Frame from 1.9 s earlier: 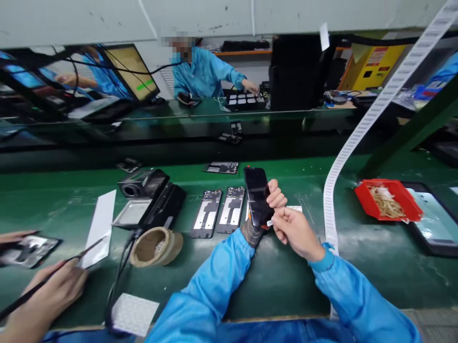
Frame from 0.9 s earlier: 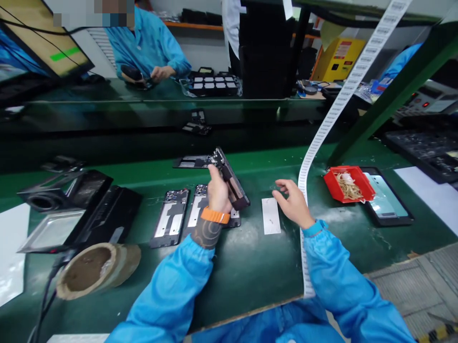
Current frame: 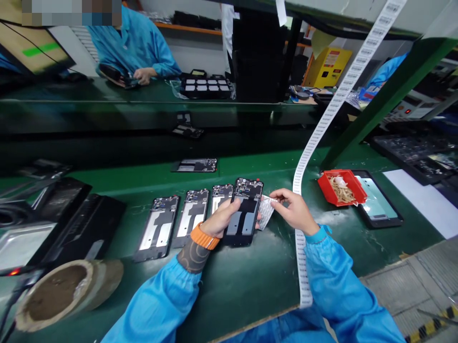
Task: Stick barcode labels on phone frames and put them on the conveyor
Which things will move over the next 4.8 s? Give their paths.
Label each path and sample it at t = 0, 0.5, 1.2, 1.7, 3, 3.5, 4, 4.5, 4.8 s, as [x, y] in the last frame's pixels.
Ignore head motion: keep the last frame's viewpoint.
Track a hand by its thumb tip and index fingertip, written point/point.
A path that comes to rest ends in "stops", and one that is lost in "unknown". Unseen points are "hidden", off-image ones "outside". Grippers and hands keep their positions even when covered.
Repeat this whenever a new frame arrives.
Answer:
small white sticker sheet: [266, 212] [263, 214] [264, 214] [264, 217] [269, 227] [271, 215] [272, 216] [272, 215] [274, 220]
left hand: [240, 201]/[260, 200] [243, 196]/[260, 205] [236, 185]/[264, 199] [240, 189]/[266, 202] [219, 185]/[256, 181] [231, 186]/[255, 189] [239, 189]/[256, 195] [238, 189]/[255, 194] [234, 187]/[260, 191]
right hand: [270, 201]/[269, 199] [272, 199]/[266, 200] [271, 198]/[266, 195] [270, 200]/[267, 203] [258, 210]/[265, 187] [275, 194]/[276, 196] [266, 196]/[267, 200] [265, 197]/[263, 198] [270, 193]/[269, 189]

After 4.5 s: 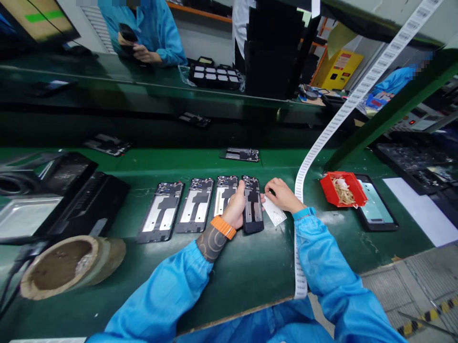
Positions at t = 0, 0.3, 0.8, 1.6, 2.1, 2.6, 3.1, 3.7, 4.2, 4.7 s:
black phone frame: [252, 204] [254, 203] [261, 193] [265, 201] [268, 193] [262, 192] [252, 186] [264, 195] [237, 127] [221, 106]
left hand: [243, 181]/[259, 188] [240, 179]/[265, 185] [228, 167]/[251, 173] [255, 194]/[253, 190] [246, 176]/[259, 181] [263, 192]/[258, 190] [255, 190]/[255, 177] [254, 187]/[250, 190] [248, 122]/[246, 124] [263, 121]/[259, 118]
right hand: [267, 192]/[265, 193] [274, 189]/[273, 185] [279, 190]/[275, 186] [290, 185]/[287, 181] [257, 211]/[252, 213] [266, 209]/[261, 211] [269, 207]/[266, 194] [294, 179]/[288, 185] [292, 188]/[288, 186] [289, 189]/[284, 186]

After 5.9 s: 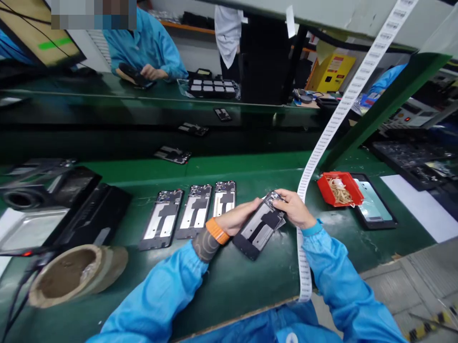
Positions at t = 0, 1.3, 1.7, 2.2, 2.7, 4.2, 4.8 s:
black phone frame: [259, 226] [251, 209] [251, 210] [253, 206] [260, 206] [250, 192] [251, 212]
small white sticker sheet: [280, 221] [273, 218] [274, 217] [270, 217] hidden hidden [273, 223]
left hand: [261, 196]/[272, 212] [240, 187]/[262, 195] [238, 187]/[263, 194] [238, 185]/[264, 193] [255, 190]/[256, 185] [255, 196]/[245, 180] [249, 189]/[271, 195]
right hand: [272, 200]/[270, 195] [267, 199]/[264, 202] [269, 197]/[267, 201] [266, 196]/[268, 197] [261, 202]/[264, 204] [262, 209]/[264, 208] [317, 227]/[314, 222]

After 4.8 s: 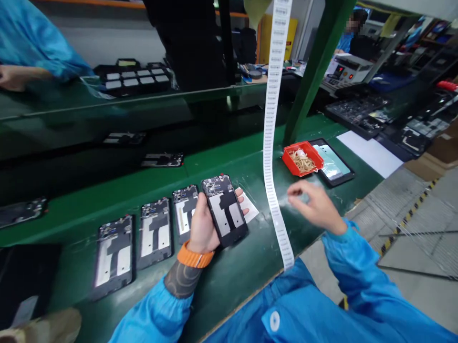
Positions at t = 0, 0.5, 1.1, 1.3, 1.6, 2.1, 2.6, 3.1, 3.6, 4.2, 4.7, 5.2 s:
black phone frame: [225, 210] [245, 193] [244, 186] [243, 187] [243, 187] [242, 188] [243, 188] [229, 180] [201, 194] [200, 187] [212, 170] [148, 104]
long barcode label strip: [268, 157] [246, 145] [239, 144] [239, 143] [243, 141] [246, 143] [247, 143] [251, 144] stops
small barcode label: hidden hidden hidden hidden hidden hidden hidden [262, 168] [209, 218] hidden hidden hidden
left hand: [204, 190]/[234, 188] [231, 172]/[255, 178] [239, 161]/[251, 176] [239, 162]/[251, 176] [237, 162]/[251, 177] [237, 161]/[250, 177] [236, 161]/[251, 177] [214, 158]/[230, 168] [209, 174]/[213, 177] [185, 174]/[205, 179] [186, 166]/[185, 167] [172, 105]/[169, 105]
right hand: [283, 205]/[279, 200] [266, 199]/[259, 190] [268, 201]/[261, 198] [268, 198]/[261, 189] [266, 193]/[259, 190] [266, 197]/[260, 191] [265, 198]/[261, 199] [260, 174]/[263, 173] [210, 215]/[216, 214] [215, 211]/[217, 200] [246, 168]/[244, 172] [242, 178]/[237, 179]

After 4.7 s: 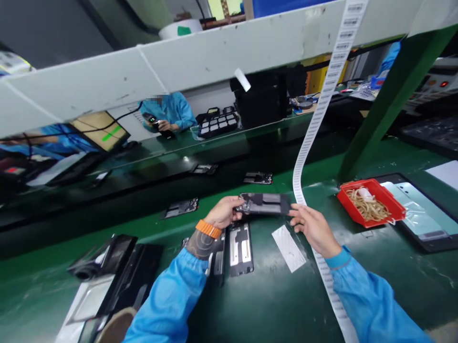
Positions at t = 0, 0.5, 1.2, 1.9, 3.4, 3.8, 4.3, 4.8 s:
black phone frame: [263, 204] [222, 144] [212, 153] stops
black phone frame: [258, 177] [258, 177] [286, 211] [287, 242] [281, 237] [277, 236] [285, 241] [280, 244]
left hand: [243, 197]/[242, 199] [237, 143]/[235, 143] [288, 220]/[278, 206] [283, 262]/[289, 231] [269, 225]/[287, 225] [255, 218]/[285, 224] [264, 223]/[288, 225] unknown
right hand: [297, 207]/[294, 209] [291, 215]/[286, 215] [291, 217]/[291, 202] [284, 232]/[282, 217] [285, 232]/[282, 234] [284, 242]/[286, 248] [276, 242]/[269, 241] [278, 245]/[280, 252]

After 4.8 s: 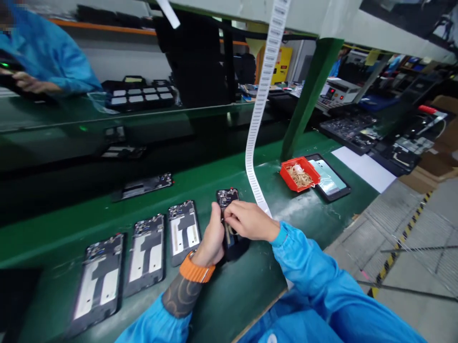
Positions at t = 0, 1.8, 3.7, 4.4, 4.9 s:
black phone frame: [231, 223] [225, 210] [192, 156] [158, 125] [158, 125]
black phone frame: [145, 186] [145, 186] [145, 186] [196, 160] [245, 197]
right hand: [227, 219]/[228, 225] [244, 200]/[248, 203] [255, 181]/[253, 180] [243, 193]/[243, 196] [242, 199]/[242, 181]

